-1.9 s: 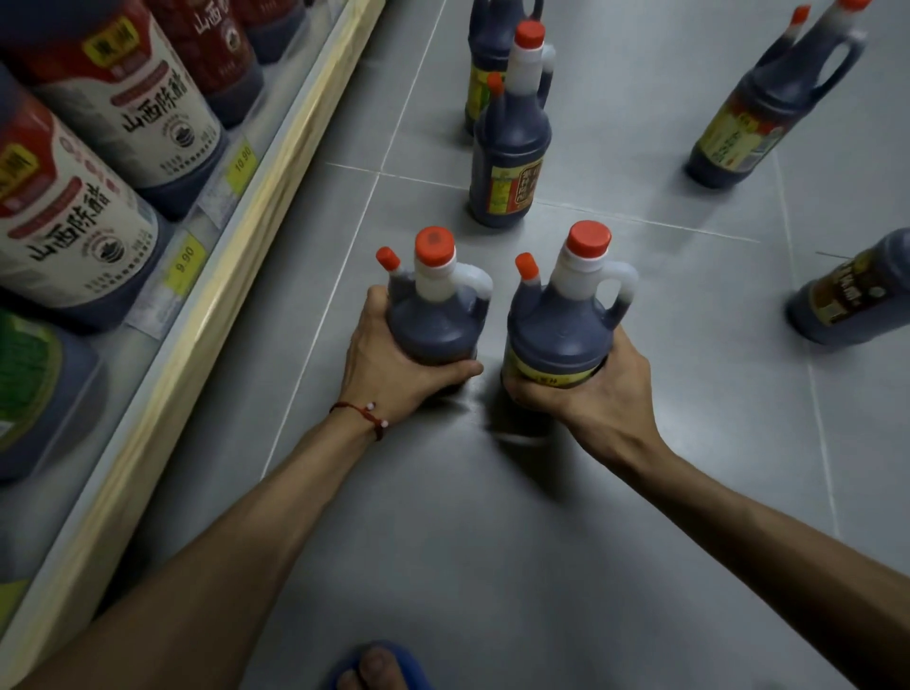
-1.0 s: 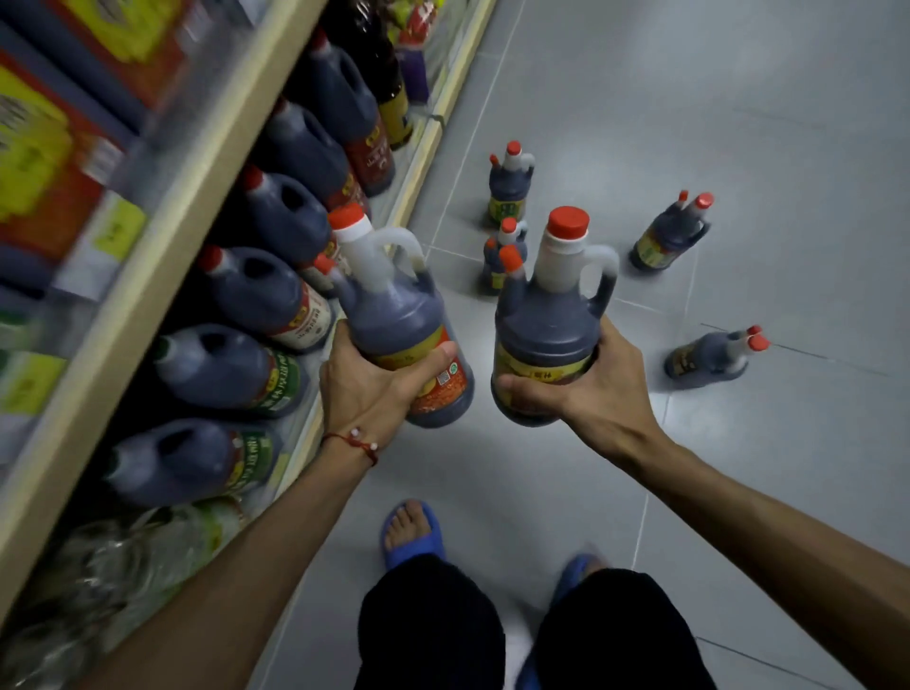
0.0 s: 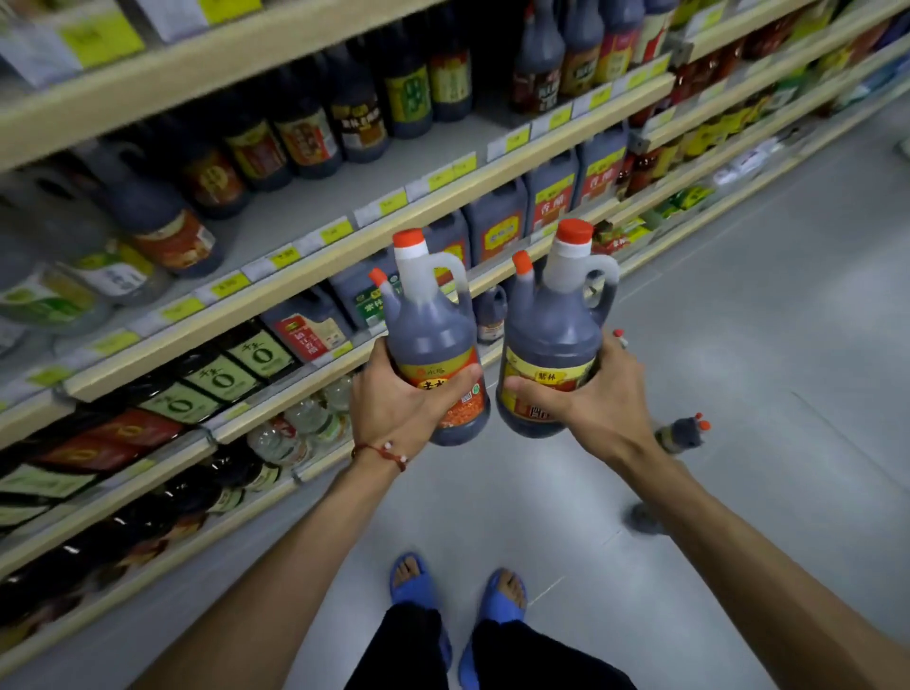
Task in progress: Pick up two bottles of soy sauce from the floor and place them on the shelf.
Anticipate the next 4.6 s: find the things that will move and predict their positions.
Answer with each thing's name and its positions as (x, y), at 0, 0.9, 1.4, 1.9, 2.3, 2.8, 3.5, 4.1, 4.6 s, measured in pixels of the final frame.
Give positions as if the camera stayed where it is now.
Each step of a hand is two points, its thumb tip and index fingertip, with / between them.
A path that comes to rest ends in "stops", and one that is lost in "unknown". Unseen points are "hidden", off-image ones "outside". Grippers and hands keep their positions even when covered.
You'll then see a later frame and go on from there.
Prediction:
soy sauce bottle with orange and yellow label: (434, 344) (175, 373) (234, 220) (217, 187) stops
soy sauce bottle with yellow-topped dark red label: (552, 339) (330, 323) (334, 178) (327, 159) (320, 174) (306, 180) (313, 184) (345, 178) (313, 169)
left hand: (476, 367)/(418, 334) (250, 384)/(202, 359) (301, 237)/(230, 246) (272, 207)/(185, 200) (261, 204)/(195, 196) (259, 200)/(208, 201) (325, 245)/(289, 210) (358, 220)/(329, 192) (325, 201)/(276, 169)
right hand: (514, 376)/(551, 330) (271, 377)/(342, 303) (316, 223)/(342, 176) (308, 202)/(328, 138) (302, 215)/(321, 155) (292, 222)/(308, 164) (300, 220)/(308, 180) (366, 199)/(347, 174) (333, 190)/(315, 146)

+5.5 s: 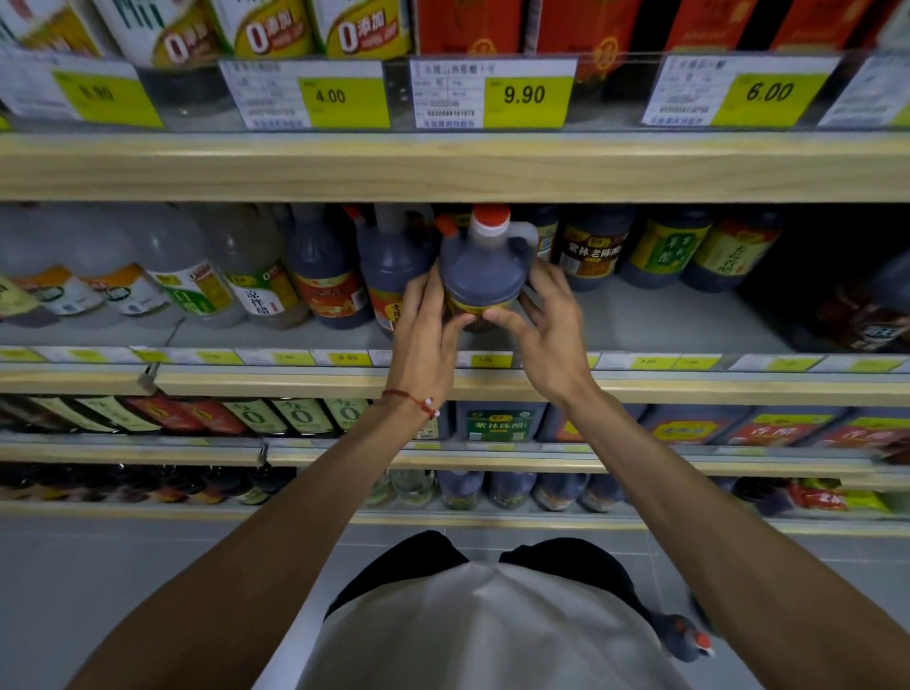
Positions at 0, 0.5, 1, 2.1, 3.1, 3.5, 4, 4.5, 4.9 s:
soy sauce bottle with yellow-topped dark red label: (483, 267) (477, 266) (477, 273) (477, 273) (472, 268) stops
left hand: (464, 310)/(443, 259) (471, 300)/(445, 258) (394, 321)/(365, 291) (396, 300)/(374, 282) (457, 305)/(446, 287) (456, 298)/(449, 285) (460, 333)/(444, 302) (486, 371)/(474, 315) (452, 474)/(473, 411)
right hand: (486, 304)/(509, 255) (475, 286)/(495, 250) (448, 325)/(459, 310) (409, 327)/(424, 278) (469, 308)/(499, 285) (465, 295)/(495, 278) (506, 337)/(523, 317) (522, 379)/(551, 361) (487, 492)/(535, 486)

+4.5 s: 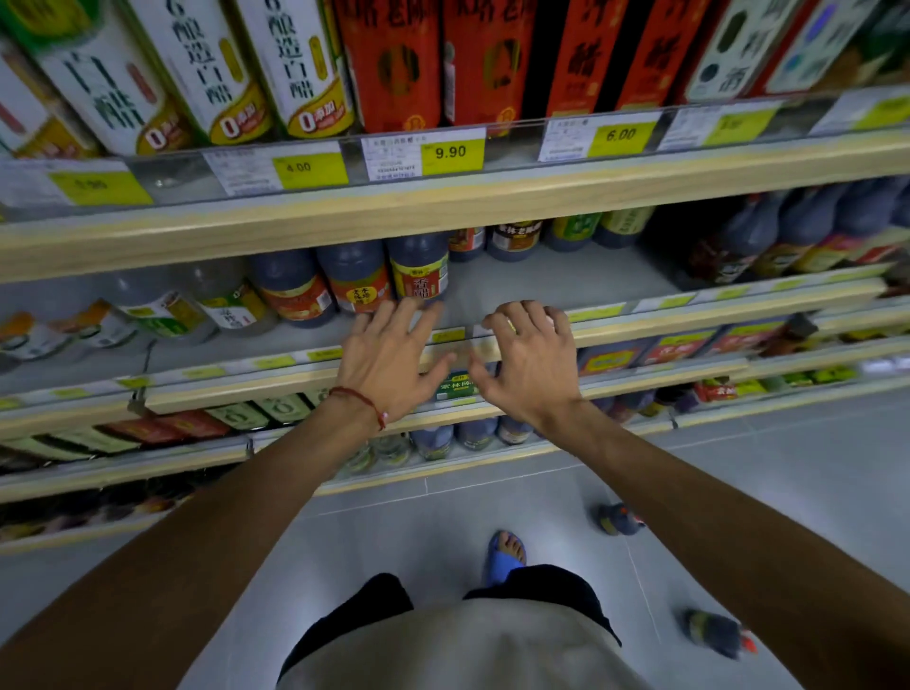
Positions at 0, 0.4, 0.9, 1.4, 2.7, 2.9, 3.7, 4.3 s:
soy sauce bottle with dark brown label: (715, 632) (715, 632) (715, 632) (715, 632) (715, 632) (715, 632) outside (637, 665)
left hand: (448, 351)/(431, 305) (434, 435)/(442, 383) (522, 640)/(545, 582) outside/(679, 687) (610, 661)/(619, 643) (597, 655)/(610, 640) (627, 652)/(645, 643) (618, 616)/(635, 602)
right hand: (478, 352)/(498, 333) (463, 443)/(498, 432) (539, 686)/outside outside outside outside outside (626, 643)/(651, 684)

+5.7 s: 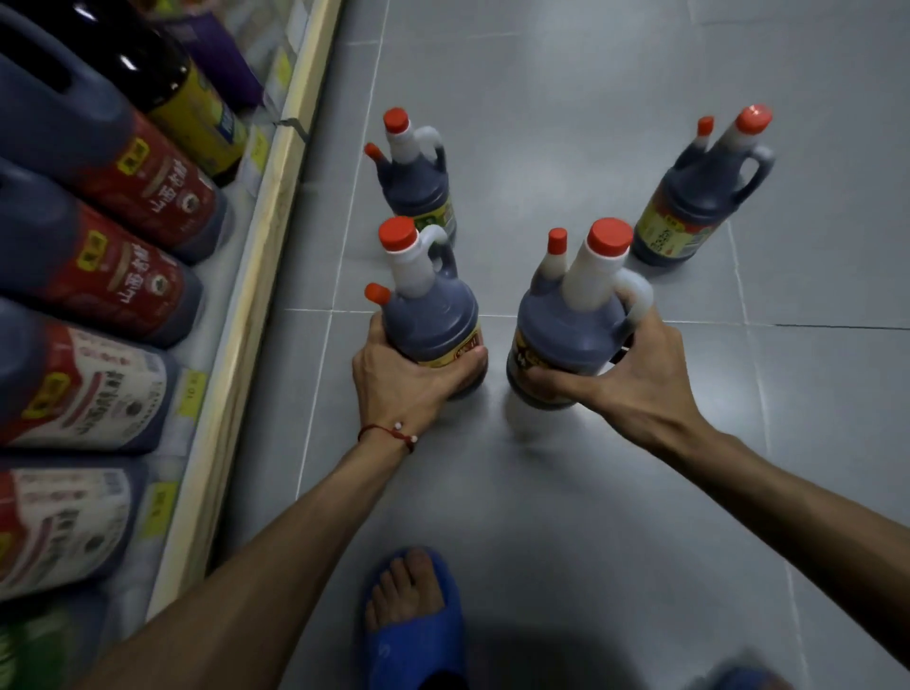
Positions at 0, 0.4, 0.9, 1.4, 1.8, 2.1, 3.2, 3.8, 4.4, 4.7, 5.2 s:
soy sauce bottle with yellow label and red panel: (431, 316) outside hidden hidden hidden hidden hidden hidden hidden hidden hidden
left hand: (482, 345)/(407, 300) (156, 192)/(11, 158) unknown

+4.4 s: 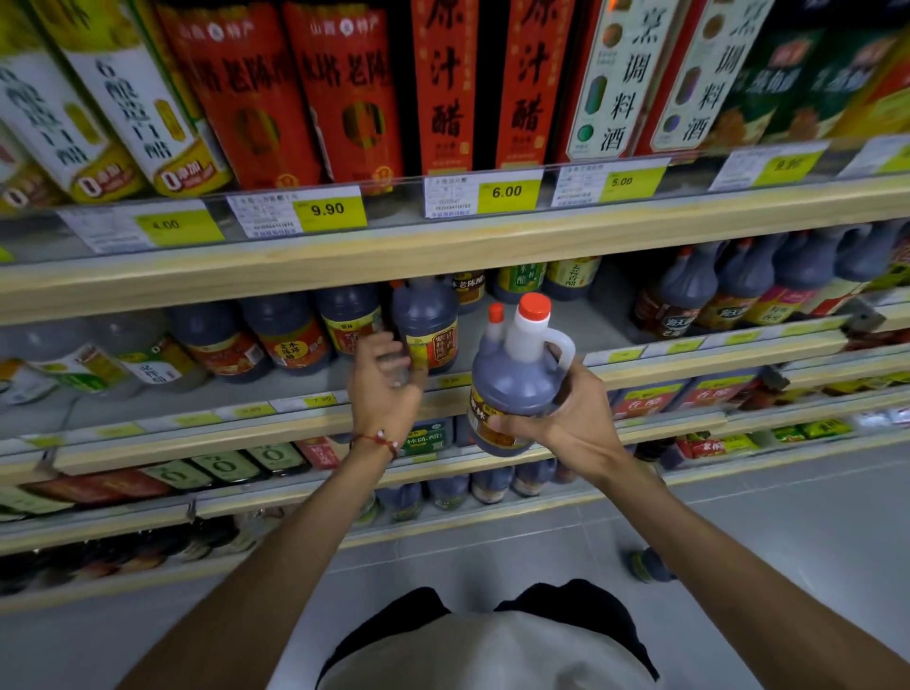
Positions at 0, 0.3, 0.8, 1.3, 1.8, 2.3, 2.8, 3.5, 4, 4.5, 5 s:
soy sauce bottle with yellow label and red panel: (427, 323) (427, 323) (427, 323) (427, 323) (427, 323) (427, 323) (418, 312) (415, 303) stops
soy sauce bottle with dark brown label: (516, 380) (525, 370) (544, 349) (512, 312) (498, 302) (501, 305) (501, 305) (501, 305) (501, 305) (498, 301) (486, 297)
left hand: (422, 372)/(394, 340) (515, 453)/(501, 366) (553, 377)/(508, 320) (505, 353)/(476, 305) (502, 348)/(467, 304) (445, 361)/(399, 342) (416, 355)/(395, 334) (404, 336)/(404, 336) (408, 361)/(383, 330) (494, 342)/(466, 317) (477, 334)/(460, 320)
right hand: (493, 419)/(525, 356) (516, 421)/(531, 347) (549, 392)/(555, 341) (514, 346)/(529, 298) (509, 331)/(520, 302) (470, 369)/(471, 329) (420, 354)/(443, 331) (417, 337)/(440, 319) (449, 366)/(453, 348) (504, 345)/(522, 309) (488, 332)/(507, 303)

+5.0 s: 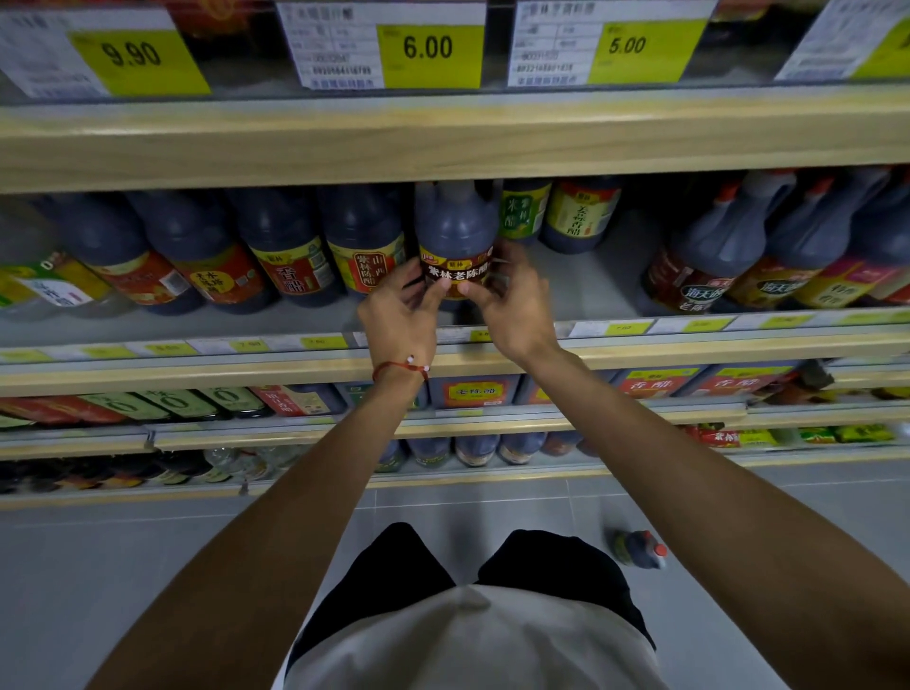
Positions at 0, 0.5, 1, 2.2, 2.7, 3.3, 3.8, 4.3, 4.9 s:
soy sauce bottle with dark brown label: (456, 238) (448, 241) (447, 238) (432, 246) (432, 246) hidden hidden hidden hidden
left hand: (443, 283)/(426, 264) (431, 284)/(412, 266) (432, 291)/(414, 263) (419, 510)/(435, 434) outside outside outside outside (631, 687)/(646, 671)
right hand: (456, 283)/(487, 248) (443, 280)/(476, 246) (439, 280)/(478, 248) (453, 534)/(514, 521) outside outside outside outside outside

